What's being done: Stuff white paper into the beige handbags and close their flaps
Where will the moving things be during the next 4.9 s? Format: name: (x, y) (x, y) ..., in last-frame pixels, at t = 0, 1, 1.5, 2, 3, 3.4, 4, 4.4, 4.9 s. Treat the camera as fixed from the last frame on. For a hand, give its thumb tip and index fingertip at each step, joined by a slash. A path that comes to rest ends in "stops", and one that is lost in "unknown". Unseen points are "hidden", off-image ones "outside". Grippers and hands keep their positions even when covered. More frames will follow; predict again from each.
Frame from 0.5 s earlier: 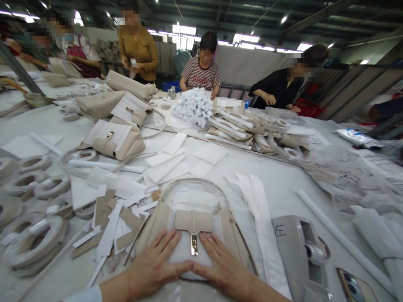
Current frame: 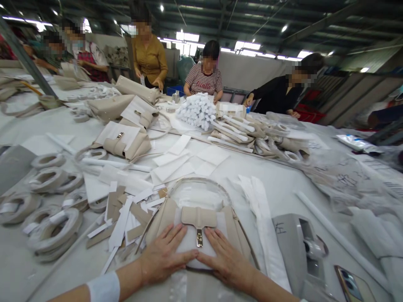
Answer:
white foam pad: (170, 169) (170, 169) (169, 166) (167, 159) (205, 214) (194, 242) (198, 242) stops
left hand: (179, 263)/(196, 251) (184, 245)/(192, 235) unknown
right hand: (219, 264)/(196, 254) (203, 202)/(198, 193) (171, 170)/(164, 167) (181, 152)/(176, 147) (215, 233)/(214, 206) (192, 258)/(190, 228) (192, 255)/(191, 227) (192, 255)/(193, 227) (202, 259)/(203, 232)

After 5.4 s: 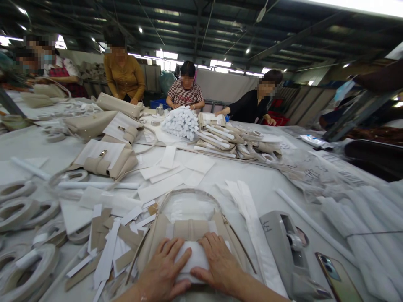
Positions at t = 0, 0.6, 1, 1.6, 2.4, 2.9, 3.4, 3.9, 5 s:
clear plastic strip: hidden hidden hidden hidden (209, 217) (209, 217) (209, 203) (209, 206) (215, 236)
left hand: (187, 282)/(191, 250) (186, 286)/(204, 263) (186, 279)/(199, 255) (190, 283)/(199, 252) (202, 267)/(203, 256) (214, 265)/(217, 240) (216, 264)/(219, 242) (215, 264)/(218, 244) (217, 265)/(219, 247)
right hand: (195, 270)/(199, 249) (195, 269)/(198, 251) (198, 258)/(195, 246) (200, 251)/(194, 248) (201, 250)/(195, 248) (222, 230)/(215, 235) (202, 193)/(202, 190) (212, 197)/(209, 194) (227, 235)/(225, 238)

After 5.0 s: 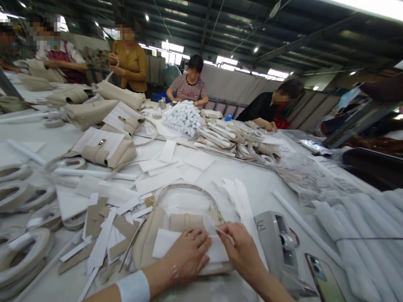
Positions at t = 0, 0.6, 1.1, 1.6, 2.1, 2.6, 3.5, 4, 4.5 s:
clear plastic strip: (212, 229) (222, 262) (226, 272) (221, 243) (234, 266) outside outside (256, 299) (226, 256)
left hand: (209, 258)/(212, 241) (206, 260)/(212, 239) (205, 267)/(217, 259) (205, 267)/(216, 258) (214, 278)/(217, 258) (210, 275)/(217, 258) (208, 277)/(217, 261) (209, 272)/(213, 260) (210, 270)/(209, 264)
right hand: (222, 230)/(219, 233) (235, 277)/(223, 269) (226, 294)/(218, 287) (216, 252)/(210, 237) (232, 269)/(225, 255) outside outside (242, 301)/(222, 260) (217, 235)/(209, 235)

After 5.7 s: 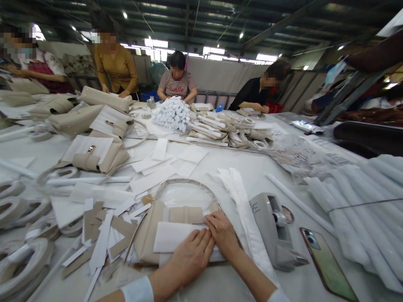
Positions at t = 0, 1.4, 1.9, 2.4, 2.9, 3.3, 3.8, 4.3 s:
clear plastic strip: (211, 235) (212, 234) (212, 233) (213, 234) (213, 233) (212, 230) (211, 228) (210, 226)
piece of clear tape: hidden (292, 241) (300, 252) (302, 279) (288, 274) (217, 214) (204, 212) (205, 217)
left hand: (209, 250)/(215, 238) (198, 253)/(215, 244) (199, 254)/(215, 245) (198, 255)/(216, 246) (207, 253)/(214, 242) (209, 253)/(214, 241) (209, 251)/(214, 238) (210, 250)/(213, 236)
right hand: (207, 220)/(205, 224) (300, 247)/(290, 252) (318, 269)/(311, 272) (308, 285)/(301, 292) (290, 282)/(287, 288) (222, 219)/(224, 225) (207, 211)/(212, 215) (205, 214)/(210, 213)

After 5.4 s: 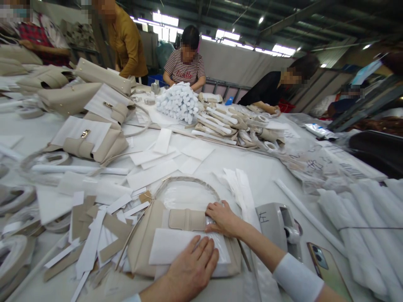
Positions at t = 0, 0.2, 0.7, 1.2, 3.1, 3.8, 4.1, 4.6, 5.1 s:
white foam pad: (188, 248) (188, 247) (188, 247) (189, 250) (178, 247) (184, 249) (189, 250) (186, 249) (187, 253)
clear plastic strip: hidden hidden hidden (164, 219) hidden (157, 228) (157, 236) stops
left hand: (213, 265)/(217, 249) (213, 265)/(217, 249) (212, 267)/(216, 248) (166, 280)/(178, 243) (163, 276)/(164, 238) (163, 278)/(164, 240) (164, 266)/(165, 246) (163, 267)/(161, 240) (161, 282)/(163, 245)
right hand: (205, 229)/(206, 217) (206, 224)/(206, 215) (206, 242)/(199, 233) (193, 254)/(186, 240) unknown

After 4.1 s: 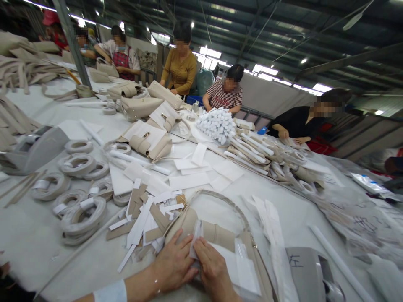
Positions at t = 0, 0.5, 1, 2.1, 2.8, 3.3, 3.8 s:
clear plastic strip: (196, 239) (196, 237) (197, 239) outside outside outside outside
left hand: (197, 270)/(198, 252) (197, 270)/(197, 244) (196, 283)/(200, 250) (191, 276)/(200, 263) (190, 276)/(200, 266) (184, 277)/(198, 262) (180, 262)/(197, 256)
right hand: (205, 258)/(193, 243) (203, 265)/(193, 246) (200, 270)/(190, 253) outside outside outside outside

